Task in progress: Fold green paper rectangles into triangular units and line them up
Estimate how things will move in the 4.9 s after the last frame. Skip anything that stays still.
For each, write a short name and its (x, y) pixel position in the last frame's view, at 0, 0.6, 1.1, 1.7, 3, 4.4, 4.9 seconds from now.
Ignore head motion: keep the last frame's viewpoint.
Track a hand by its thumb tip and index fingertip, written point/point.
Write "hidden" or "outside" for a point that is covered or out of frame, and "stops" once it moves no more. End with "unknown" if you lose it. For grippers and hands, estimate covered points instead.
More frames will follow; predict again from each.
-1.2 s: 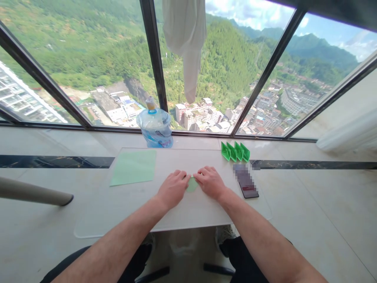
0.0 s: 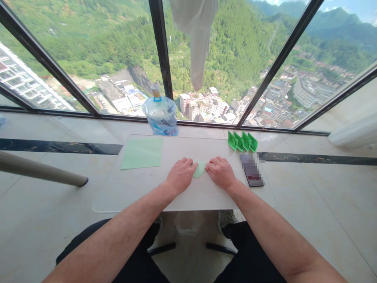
folded light green paper triangle: (200, 169) (199, 169) (199, 170) (198, 170) (197, 168) (195, 157) (193, 165)
left hand: (191, 170)/(196, 167) (191, 170)/(195, 166) (195, 173)/(197, 171) (193, 175)/(196, 168) (193, 177)/(193, 164) (199, 158)/(199, 161) (192, 155)/(188, 154)
right hand: (206, 168)/(208, 169) (207, 169)/(205, 166) (203, 170)/(201, 169) (203, 171)/(199, 168) (214, 166)/(216, 170) (196, 161)/(198, 153) (200, 161)/(203, 163)

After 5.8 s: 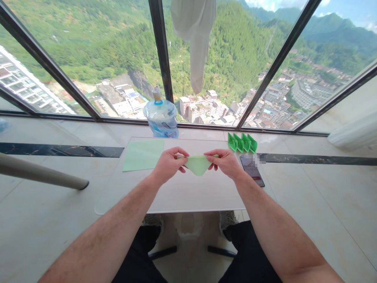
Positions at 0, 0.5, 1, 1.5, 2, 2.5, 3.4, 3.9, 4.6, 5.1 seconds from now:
folded light green paper triangle: (198, 164) (199, 165) (195, 162) (199, 165) (198, 167) (199, 169) (199, 170) (197, 172) stops
left hand: (191, 159)/(188, 157) (189, 160)/(188, 158) (191, 156)/(185, 155) (193, 162)/(192, 161) (193, 162)/(192, 158) (194, 163)/(193, 160) stops
right hand: (206, 157)/(203, 156) (212, 160)/(208, 158) (207, 160)/(207, 161) (205, 157)/(204, 160) (203, 164)/(201, 165) (199, 166)/(199, 169) (198, 166)/(200, 169) (197, 166)/(199, 171) stops

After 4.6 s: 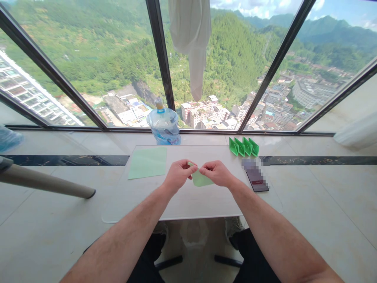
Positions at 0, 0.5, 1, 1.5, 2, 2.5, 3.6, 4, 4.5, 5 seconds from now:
folded light green paper triangle: (200, 178) (198, 177) (200, 174) (199, 173) (199, 172) (199, 171) (199, 175) (199, 175) (201, 173) (212, 165)
left hand: (199, 167)/(197, 168) (196, 161)/(196, 168) (199, 168)/(196, 168) (198, 166)/(195, 167) (198, 168)/(196, 168) (197, 169)/(195, 169) (200, 170)/(197, 175) (200, 171)/(198, 174) (198, 170)/(195, 173) (189, 169)/(186, 172)
right hand: (199, 170)/(201, 176) (199, 172)/(200, 177) (201, 169)/(200, 173) (202, 169)/(202, 171) (201, 169)/(202, 171) (203, 168)/(204, 169) (204, 165)/(205, 171) (204, 165)/(207, 170) (209, 160)/(212, 165) (222, 154)/(224, 158)

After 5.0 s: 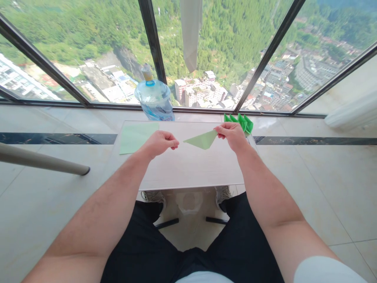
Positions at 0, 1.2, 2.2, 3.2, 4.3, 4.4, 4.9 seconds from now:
folded light green paper triangle: (203, 140) (192, 142) stops
left hand: (181, 144)/(177, 147) (197, 143)/(193, 134) (197, 144)/(193, 131) (194, 145)/(193, 131) (193, 139)/(190, 134) (192, 138)/(190, 133) (192, 137)/(190, 125)
right hand: (214, 129)/(216, 133) (191, 138)/(195, 140) (198, 140)/(198, 140) (196, 140)/(197, 140) (196, 140)/(192, 134) (196, 140)/(192, 131) (202, 137)/(194, 128)

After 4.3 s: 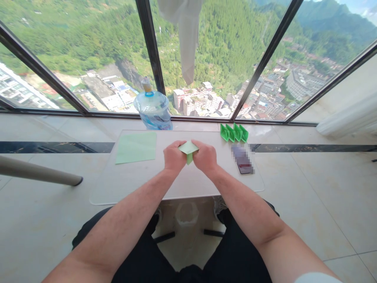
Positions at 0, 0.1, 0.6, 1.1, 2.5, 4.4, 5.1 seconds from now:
left hand: (190, 148)/(188, 143) (190, 148)/(187, 143) (189, 147)/(187, 134) (188, 146)/(188, 143) (186, 142)/(182, 133) (188, 152)/(189, 138) (185, 140)/(190, 139)
right hand: (193, 149)/(190, 143) (194, 149)/(190, 140) (199, 146)/(192, 137) (198, 147)/(190, 135) (201, 148)/(193, 135) (194, 145)/(192, 145) (192, 146)/(189, 143)

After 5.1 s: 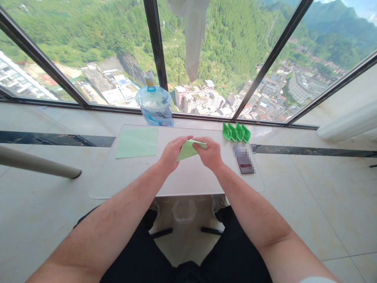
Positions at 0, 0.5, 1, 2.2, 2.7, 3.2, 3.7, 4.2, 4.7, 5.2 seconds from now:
folded light green paper triangle: (189, 149) (190, 153) (191, 142) (192, 149) (195, 152) (189, 142) (190, 147) stops
left hand: (188, 138)/(192, 137) (192, 140)/(193, 142) (196, 145)/(190, 139) (199, 156)/(195, 142) (197, 155)/(194, 138) (193, 144)/(185, 133) (190, 137)/(192, 138) (190, 139)/(190, 140) (194, 143)/(192, 143) (194, 144)/(193, 145)
right hand: (195, 143)/(192, 140) (193, 146)/(194, 142) (196, 144)/(197, 135) (195, 143)/(194, 143) (199, 140)/(200, 139) (193, 144)/(196, 146) (193, 146)/(195, 149) (193, 145)/(194, 148) (193, 148)/(192, 145) (196, 146)/(193, 143)

